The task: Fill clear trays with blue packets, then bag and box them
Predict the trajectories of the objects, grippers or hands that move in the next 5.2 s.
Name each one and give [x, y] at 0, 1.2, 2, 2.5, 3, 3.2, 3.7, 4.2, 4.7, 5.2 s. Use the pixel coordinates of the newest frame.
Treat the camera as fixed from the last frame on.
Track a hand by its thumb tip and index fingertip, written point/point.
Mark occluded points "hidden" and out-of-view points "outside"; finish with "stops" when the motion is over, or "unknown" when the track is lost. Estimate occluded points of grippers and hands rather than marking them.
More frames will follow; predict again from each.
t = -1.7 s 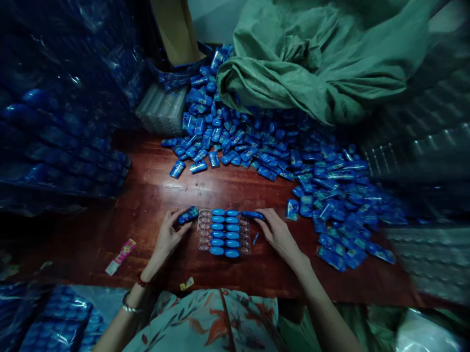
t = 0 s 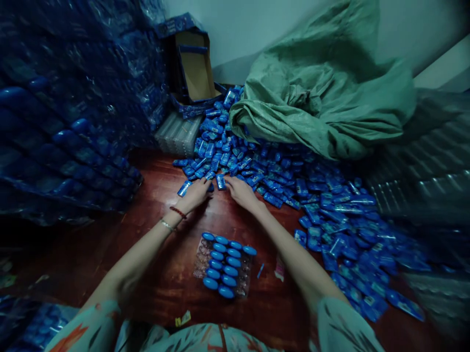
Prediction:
blue packet: [209, 187] [206, 245] [205, 234] stops
blue packet: [221, 182] [247, 256] [246, 240] stops
blue packet: hidden [234, 188] [234, 188] [215, 194] [189, 253] [200, 248] [203, 242] stops
blue packet: hidden hidden hidden [257, 205] [269, 259] [253, 251] [246, 248] stops
blue packet: hidden hidden hidden hidden hidden hidden hidden hidden [235, 192] [183, 253]
blue packet: hidden hidden hidden hidden hidden hidden hidden [264, 196] [260, 197] [256, 259]
left hand: [210, 190]/[211, 183] [197, 252]/[213, 242] [223, 202]/[232, 194] [215, 198]/[219, 196] [184, 257]/[186, 248] [194, 251]/[205, 243] [200, 248]/[211, 241] [220, 205]/[227, 198] [234, 196]/[238, 197] [175, 258]/[178, 251]
right hand: [228, 184]/[223, 179] [259, 265]/[244, 256] [250, 191]/[240, 182] [260, 216]/[249, 208] [271, 261]/[277, 256] [258, 254]/[256, 249] [251, 257]/[239, 247] [266, 205]/[261, 202] [260, 200]/[259, 195] [263, 265]/[259, 257]

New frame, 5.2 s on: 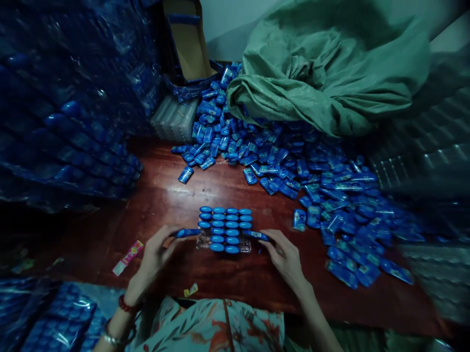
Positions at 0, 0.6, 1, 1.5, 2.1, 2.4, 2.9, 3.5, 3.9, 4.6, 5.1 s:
blue packet: [187, 233] [203, 232] [202, 225] stops
blue packet: [256, 236] [244, 235] stops
blue packet: hidden hidden hidden [256, 173] [190, 238] [200, 237] [201, 235] [200, 236] [201, 235] [198, 232] [198, 232]
blue packet: hidden hidden hidden [266, 190] [273, 242] [271, 246] [247, 248] [244, 244] [242, 242] stops
blue packet: hidden hidden hidden hidden hidden hidden hidden hidden hidden [191, 154] [197, 167]
blue packet: hidden hidden hidden hidden hidden hidden hidden hidden hidden [270, 183] [274, 232]
left hand: [178, 238]/[182, 232] [202, 241]/[215, 236] [202, 208]/[215, 199] [248, 178]/[253, 182] [187, 240]/[188, 236] [197, 240]/[206, 234] [194, 242]/[203, 239] [192, 243]/[205, 233] [193, 239]/[204, 229] [200, 156]/[201, 154] [196, 170]/[196, 164]
right hand: [263, 241]/[259, 234] [251, 241]/[240, 238] [264, 225]/[256, 216] [266, 193]/[263, 183] [275, 244]/[273, 238] [275, 252]/[276, 243] [261, 259]/[250, 245] [255, 251]/[238, 243] [253, 248]/[241, 240] [267, 182]/[277, 181] [278, 239]/[277, 230]

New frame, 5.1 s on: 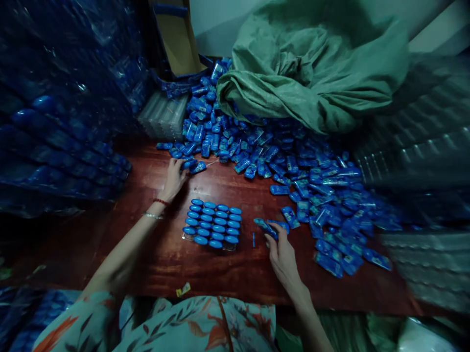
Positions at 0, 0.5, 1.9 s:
blue packet: [189, 165] [157, 210] [188, 238]
blue packet: [266, 228] [235, 249] [229, 250]
left hand: [187, 168]/[188, 162] [157, 216]/[153, 210] [182, 247]/[198, 239]
right hand: [269, 234]/[268, 225] [242, 256]/[236, 245] [231, 255]/[222, 251]

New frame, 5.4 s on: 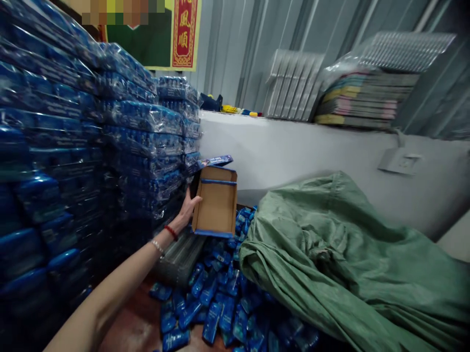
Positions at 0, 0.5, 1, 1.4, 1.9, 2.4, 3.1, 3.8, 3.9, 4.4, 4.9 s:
blue cardboard display box: hidden [197, 263] outside hidden hidden hidden hidden hidden hidden hidden hidden

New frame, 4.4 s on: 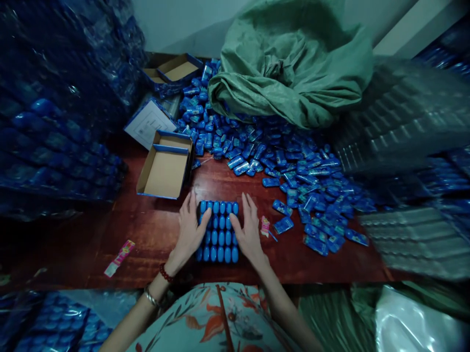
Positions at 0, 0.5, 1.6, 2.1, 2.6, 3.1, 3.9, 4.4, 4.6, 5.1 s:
clear plastic tray: [218, 232] [218, 246] [227, 239] [223, 245] stops
blue cardboard display box: [217, 235] [219, 245] [226, 241] [222, 246] stops
clear plastic bag: hidden [410, 307] hidden outside [249, 214] [239, 172] [232, 163] [224, 184] [221, 186] [222, 187]
left hand: [210, 209]/[199, 192] [213, 219]/[213, 212] [220, 250]/[225, 229] [217, 243]/[225, 224] [236, 200]/[246, 204] [225, 171]/[231, 165] [203, 189]/[203, 190] [201, 201]/[201, 208] [197, 203]/[196, 210] [202, 209]/[199, 214]
right hand: [230, 215]/[240, 195] [222, 224]/[220, 214] unknown

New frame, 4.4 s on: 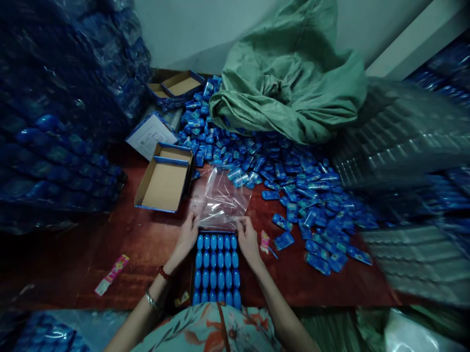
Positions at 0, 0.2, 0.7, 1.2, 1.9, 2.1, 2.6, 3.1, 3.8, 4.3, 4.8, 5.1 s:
clear plastic tray: [217, 269] [217, 269] [217, 269] [217, 269] [217, 269] [217, 269] [218, 261] [216, 271] [227, 198] [227, 197] [224, 199] [224, 199]
blue cardboard display box: [217, 270] [217, 270] [217, 270] [217, 270] [217, 270] [217, 270] [218, 263] [216, 273] [227, 210] [225, 207] stops
clear plastic bag: [222, 200] [220, 202] [221, 204] [227, 209] [224, 220] [222, 237] [219, 244] [219, 259] [237, 216] [224, 196] [212, 194] [206, 192]
left hand: [199, 215]/[199, 222] [195, 217]/[194, 224] [200, 223]/[197, 228] [199, 239]/[201, 247] [190, 257]/[196, 262] [183, 297]/[193, 291] [183, 277]/[197, 257] [179, 321]/[191, 308] [206, 174]/[197, 181] [204, 152]/[206, 151] [190, 148]/[174, 139] [195, 154]/[198, 151]
right hand: [238, 222]/[235, 223] [233, 225]/[230, 226] [242, 220]/[242, 220] [246, 248]/[242, 246] [254, 267]/[245, 268] [255, 301]/[244, 295] [246, 275]/[239, 261] [245, 309]/[240, 310] [279, 187]/[277, 197] [287, 162]/[286, 163] [209, 152]/[214, 159] [211, 140]/[215, 148]

